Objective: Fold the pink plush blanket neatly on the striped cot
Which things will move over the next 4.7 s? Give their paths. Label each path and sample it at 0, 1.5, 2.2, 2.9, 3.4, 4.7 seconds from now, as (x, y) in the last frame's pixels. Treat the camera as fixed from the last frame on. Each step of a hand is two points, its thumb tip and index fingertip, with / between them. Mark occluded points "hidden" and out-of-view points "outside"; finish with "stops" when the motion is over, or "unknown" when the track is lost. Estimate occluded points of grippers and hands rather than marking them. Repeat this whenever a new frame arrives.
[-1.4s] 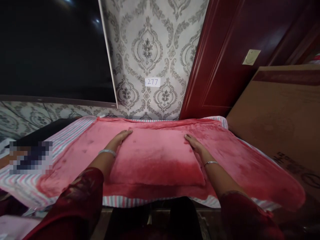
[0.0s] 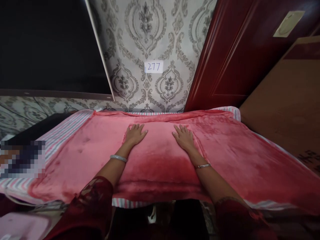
left hand: (146, 130)/(143, 125) (121, 152)/(122, 148) (127, 159)/(124, 149) (127, 159)/(129, 151) (125, 159)/(127, 150) (139, 148)/(134, 138)
right hand: (173, 132)/(174, 126) (211, 160)/(205, 153) (207, 159)/(203, 159) (204, 162)/(203, 159) (203, 157)/(204, 159) (182, 149)/(184, 140)

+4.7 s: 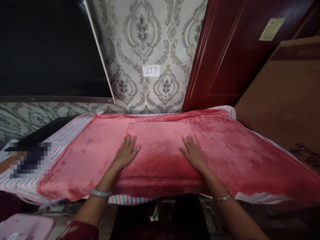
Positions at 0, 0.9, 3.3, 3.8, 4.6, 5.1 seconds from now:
folded pink plush blanket: (160, 148) (160, 148) (159, 139) (162, 143) stops
left hand: (139, 147)/(135, 138) (141, 128)/(138, 125) (124, 105)/(125, 107) (122, 140)/(120, 135) (145, 141)/(141, 130) (148, 148)/(141, 136)
right hand: (180, 147)/(182, 139) (176, 127)/(177, 124) (189, 111)/(190, 110) (205, 143)/(203, 139) (183, 142)/(183, 132) (179, 150)/(180, 139)

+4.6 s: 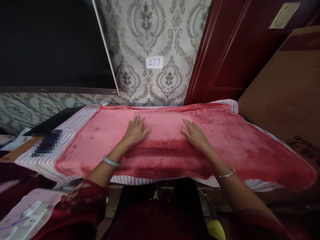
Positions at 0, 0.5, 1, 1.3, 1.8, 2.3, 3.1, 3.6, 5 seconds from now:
left hand: (147, 130)/(143, 120) (149, 137)/(143, 126) (145, 118)/(142, 113) (145, 120)/(140, 116) (145, 120)/(140, 116) (159, 141)/(157, 128) (140, 148)/(139, 137) (133, 157)/(132, 142) (139, 174)/(142, 159)
right hand: (183, 132)/(183, 123) (179, 140)/(180, 130) (178, 116)/(179, 111) (177, 119)/(178, 116) (178, 119)/(179, 116) (172, 136)/(173, 127) (190, 145)/(189, 138) (192, 155)/(193, 141) unknown

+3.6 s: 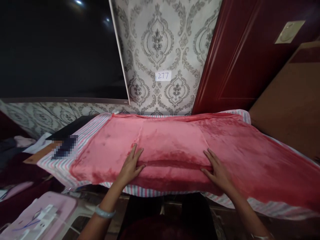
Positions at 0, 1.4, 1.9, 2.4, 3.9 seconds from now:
folded pink plush blanket: (173, 141) (173, 141) (169, 147) (163, 143) (178, 148)
left hand: (142, 164)/(142, 150) (148, 183)/(151, 167) (152, 183)/(154, 167) (141, 176)/(149, 165) (148, 176)/(148, 161)

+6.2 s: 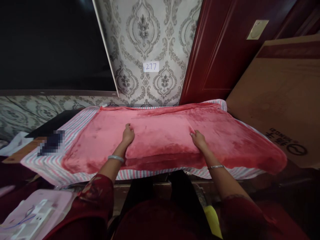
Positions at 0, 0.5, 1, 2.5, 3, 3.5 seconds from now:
left hand: (136, 129)/(131, 124) (135, 141)/(129, 133) (133, 148)/(128, 139) (132, 151)/(127, 152) (131, 132)/(134, 137) (131, 127)/(128, 119)
right hand: (189, 132)/(190, 130) (194, 137)/(195, 137) (198, 139)/(197, 138) (201, 147)/(202, 148) (196, 133)/(193, 133) (189, 131)/(188, 124)

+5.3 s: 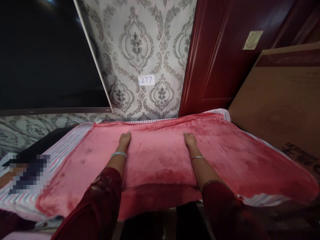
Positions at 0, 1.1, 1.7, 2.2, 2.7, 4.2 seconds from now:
right hand: (185, 132)/(184, 135) (192, 148)/(191, 151) (196, 162)/(197, 159) (201, 161)/(202, 157) (167, 169)/(168, 155) (177, 145)/(178, 138)

